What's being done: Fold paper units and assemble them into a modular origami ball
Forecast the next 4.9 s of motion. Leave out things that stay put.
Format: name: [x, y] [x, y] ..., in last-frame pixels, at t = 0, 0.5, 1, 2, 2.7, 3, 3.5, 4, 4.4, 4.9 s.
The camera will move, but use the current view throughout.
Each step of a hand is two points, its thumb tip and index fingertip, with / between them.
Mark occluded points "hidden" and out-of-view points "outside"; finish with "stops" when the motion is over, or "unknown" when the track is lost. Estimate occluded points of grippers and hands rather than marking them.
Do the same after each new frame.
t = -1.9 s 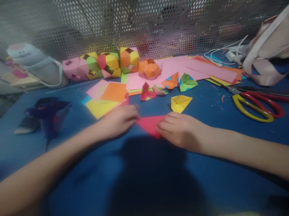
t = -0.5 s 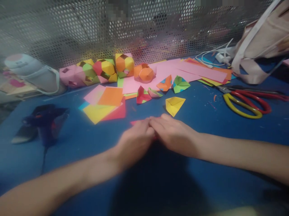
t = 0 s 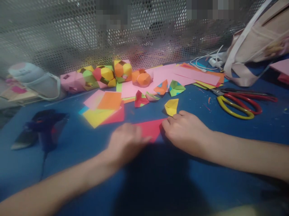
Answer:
red origami paper: [150, 130] [152, 129] [152, 131] [150, 131] [150, 132] [148, 119] [149, 115] [150, 120] [151, 122] [154, 132]
left hand: [149, 137]/[135, 136] [147, 140]/[146, 125] [149, 140]/[147, 129] [148, 138]/[148, 127] [140, 133]/[148, 128] [140, 120]/[137, 125] [144, 120]/[141, 123] [141, 115]/[138, 109] [141, 119]/[141, 111] [140, 124]/[146, 116]
right hand: [172, 128]/[170, 130] [172, 120]/[171, 123] [165, 124]/[155, 126] [154, 130]/[148, 123] [151, 124]/[147, 121] [155, 99]/[154, 105] [148, 113]/[150, 114] [155, 116]/[158, 116] [161, 119]/[166, 118] [160, 121]/[155, 124]

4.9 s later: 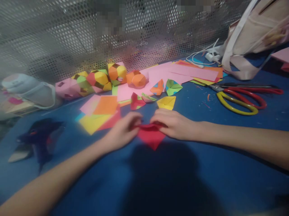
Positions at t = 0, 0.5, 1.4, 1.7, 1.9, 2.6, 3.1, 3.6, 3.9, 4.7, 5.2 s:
left hand: [137, 128]/[142, 119] [134, 131]/[141, 125] [138, 132]/[141, 128] [135, 132]/[141, 129] [134, 132]/[141, 128] [133, 131]/[141, 127] [136, 129]/[141, 130] [135, 129]/[140, 129] [134, 129]/[139, 128] [140, 130]/[142, 132] [130, 120]/[134, 122]
right hand: [157, 124]/[152, 127] [156, 133]/[154, 137] [157, 124]/[154, 125] [162, 133]/[162, 136] [163, 134]/[165, 139] [163, 137]/[168, 143] stops

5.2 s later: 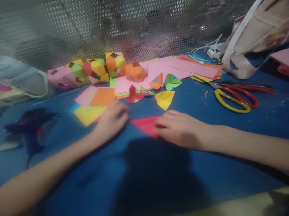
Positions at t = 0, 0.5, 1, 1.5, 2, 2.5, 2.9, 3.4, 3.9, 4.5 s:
red origami paper: [148, 126] [149, 126] [148, 125] [148, 125] [149, 122] [144, 123] [151, 125] [153, 123] [154, 119] [149, 122]
left hand: [127, 113]/[130, 115] [135, 120]/[137, 124] [136, 120]/[137, 124] [135, 119]/[137, 123] [153, 148]/[154, 138] [160, 150]/[154, 131] [155, 145]/[144, 134] [146, 136]/[135, 130] [138, 124]/[135, 130] [140, 118]/[140, 117]
right hand: [160, 132]/[162, 136] [160, 130]/[162, 135] [158, 132]/[161, 136] [159, 133]/[160, 136] [158, 134]/[163, 138] [156, 129]/[149, 126] [169, 124]/[167, 121] [178, 119]/[178, 122] [163, 112]/[164, 105] [158, 119]/[151, 106]

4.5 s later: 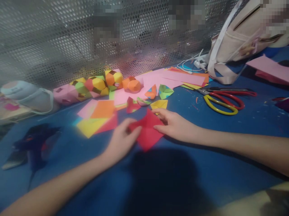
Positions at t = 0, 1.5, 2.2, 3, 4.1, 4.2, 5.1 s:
left hand: [139, 127]/[138, 125] [141, 130]/[142, 129] [139, 127]/[136, 124] [137, 130]/[142, 125] [142, 125]/[144, 120] [142, 127]/[145, 121] [144, 127]/[143, 119]
right hand: [156, 127]/[148, 115] [155, 124]/[146, 115] [153, 126]/[145, 112] [152, 129]/[141, 122] [150, 122]/[148, 122] [150, 122]/[148, 123] [148, 124]/[145, 127]

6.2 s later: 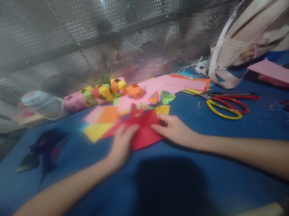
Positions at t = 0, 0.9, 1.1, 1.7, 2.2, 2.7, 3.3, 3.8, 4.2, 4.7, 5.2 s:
red origami paper: [143, 130] [147, 131] [148, 132] [153, 142] [155, 149] [150, 146] [149, 147] [150, 144] [149, 143] [150, 147] [150, 145]
left hand: [136, 126]/[138, 124] [145, 131]/[144, 124] [144, 131]/[145, 125] [144, 132]/[150, 134] [149, 137]/[150, 143] [147, 133]/[147, 140] [147, 134]/[145, 142] [145, 136]/[149, 136] [143, 137]/[151, 136] [150, 140]/[150, 138] [144, 146]/[152, 134]
right hand: [152, 127]/[152, 129] [152, 123]/[153, 115] [152, 124]/[152, 121] [151, 129]/[156, 128] [149, 131]/[150, 137] [150, 133]/[152, 137] [150, 134]/[151, 138] [154, 132]/[148, 136] [155, 134]/[146, 139] [154, 135]/[146, 140] [154, 138]/[148, 142]

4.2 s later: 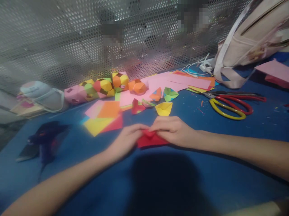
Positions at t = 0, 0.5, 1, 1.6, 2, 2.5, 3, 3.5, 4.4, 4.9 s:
red origami paper: [150, 139] [151, 143] [151, 141] [149, 143] [152, 145] [150, 141] [150, 143] [151, 138] [147, 140] [146, 138]
left hand: [144, 132]/[152, 132] [151, 136]/[151, 134] [144, 142]/[153, 130] [146, 134]/[150, 135] [149, 133]/[150, 136] [145, 132]/[151, 132] [148, 132]/[150, 134] [144, 130]/[150, 127] [148, 129]/[148, 130] [146, 129]/[148, 127]
right hand: [157, 130]/[147, 135] [156, 132]/[148, 136] [156, 134]/[149, 138] [153, 135]/[149, 136] [152, 131]/[150, 134] [155, 131]/[149, 136] [154, 135]/[148, 137] [152, 128]/[154, 132] [152, 128]/[148, 129] [152, 124]/[149, 129]

